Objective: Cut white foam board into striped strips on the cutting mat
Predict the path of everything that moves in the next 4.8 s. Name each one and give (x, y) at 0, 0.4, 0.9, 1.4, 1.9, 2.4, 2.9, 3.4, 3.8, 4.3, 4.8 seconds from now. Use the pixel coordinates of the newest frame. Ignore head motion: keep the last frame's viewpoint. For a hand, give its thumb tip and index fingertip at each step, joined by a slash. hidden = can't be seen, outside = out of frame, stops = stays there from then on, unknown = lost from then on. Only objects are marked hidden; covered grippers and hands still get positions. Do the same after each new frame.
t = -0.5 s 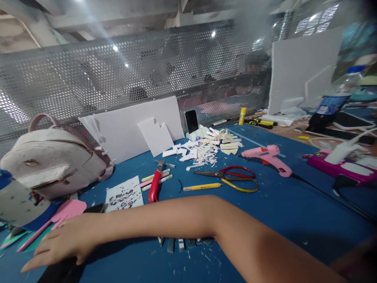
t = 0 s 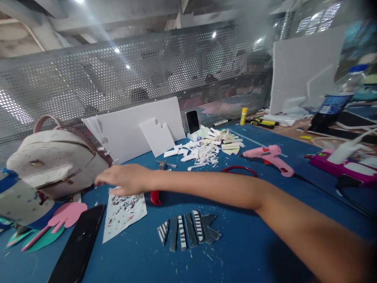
thin thread strung with black beads: (182, 186) (182, 186) (182, 186) (182, 186) hidden hidden hidden (182, 193) (179, 194) (176, 185) (185, 177)
right hand: (111, 192)/(99, 190) (182, 178)/(177, 179) (180, 171)/(178, 171) (181, 177)/(180, 178) (164, 185)/(165, 186) (167, 184)/(168, 184) (164, 182)/(168, 183) (184, 176)/(182, 177) (178, 181)/(179, 182) (172, 153)/(172, 155) (174, 153)/(172, 153)

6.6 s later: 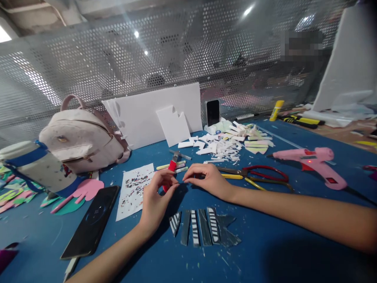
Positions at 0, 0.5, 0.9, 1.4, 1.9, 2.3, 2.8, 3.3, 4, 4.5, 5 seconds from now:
left hand: (177, 183)/(174, 174) (178, 184)/(173, 172) (179, 185)/(175, 174) (178, 185)/(175, 175) (178, 185)/(176, 177) (179, 186)/(178, 178) (179, 187)/(178, 174) (179, 187)/(177, 174) (180, 187)/(178, 175) (179, 186)/(177, 176) (156, 171)/(158, 168)

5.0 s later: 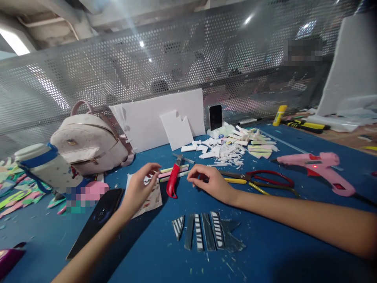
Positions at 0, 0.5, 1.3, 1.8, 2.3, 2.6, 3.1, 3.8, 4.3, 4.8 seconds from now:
thin thread strung with black beads: (187, 180) (186, 181) (186, 181) (185, 192) stops
left hand: (159, 175)/(161, 171) (151, 181)/(149, 182) (159, 177)/(156, 178) (181, 193)/(176, 187) (182, 194)/(181, 196) (183, 197)/(181, 199) (184, 196)/(181, 199) (185, 196)/(182, 198) (184, 196)/(181, 200) (181, 192)/(181, 196)
right hand: (189, 180)/(189, 182) (189, 180)/(189, 181) (190, 181)/(189, 183) (189, 191)/(189, 193) (189, 192)/(190, 194) (189, 194)/(191, 196) (190, 194)/(191, 197) (189, 196)/(191, 199) (186, 197)/(187, 199) (188, 194)/(189, 197)

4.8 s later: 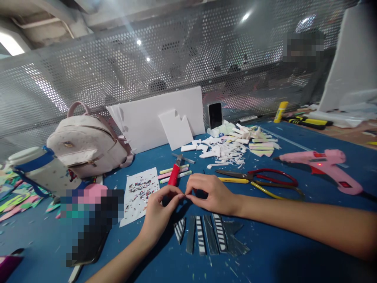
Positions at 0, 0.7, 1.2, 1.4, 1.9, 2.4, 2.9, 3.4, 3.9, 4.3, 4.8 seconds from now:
thin thread strung with black beads: (185, 196) (187, 194) (188, 187) (188, 184) (184, 194) (184, 195) (184, 196) (184, 195) (184, 195) (184, 195) (185, 188)
left hand: (181, 194)/(182, 198) (183, 197)/(184, 203) (199, 223)/(199, 228) (187, 203)/(188, 208) (179, 193)/(179, 195) (148, 202)/(147, 203) (146, 195)/(147, 197) (167, 188)/(169, 185) (155, 180)/(158, 181) (154, 180)/(159, 179) (168, 176)/(171, 176)
right hand: (189, 195)/(189, 198) (191, 194)/(190, 194) (192, 185)/(190, 185) (192, 183)/(185, 184) (186, 194)/(187, 196) (185, 194)/(186, 197) (186, 195)/(186, 198) (186, 194)/(187, 197) (187, 195)/(187, 197) (187, 195)/(188, 198) (187, 188)/(187, 189)

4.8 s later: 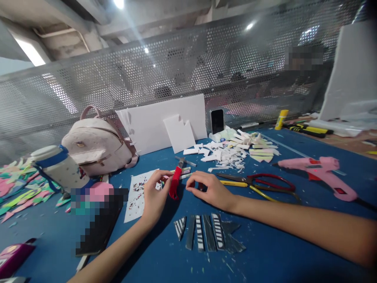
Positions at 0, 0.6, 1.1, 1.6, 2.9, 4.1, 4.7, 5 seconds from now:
left hand: (171, 177)/(173, 177) (180, 192)/(181, 193) (184, 195)/(179, 185) (183, 195)/(179, 186) (184, 194)/(185, 197) (182, 194)/(184, 191) (185, 205)/(190, 201) (181, 197)/(182, 188)

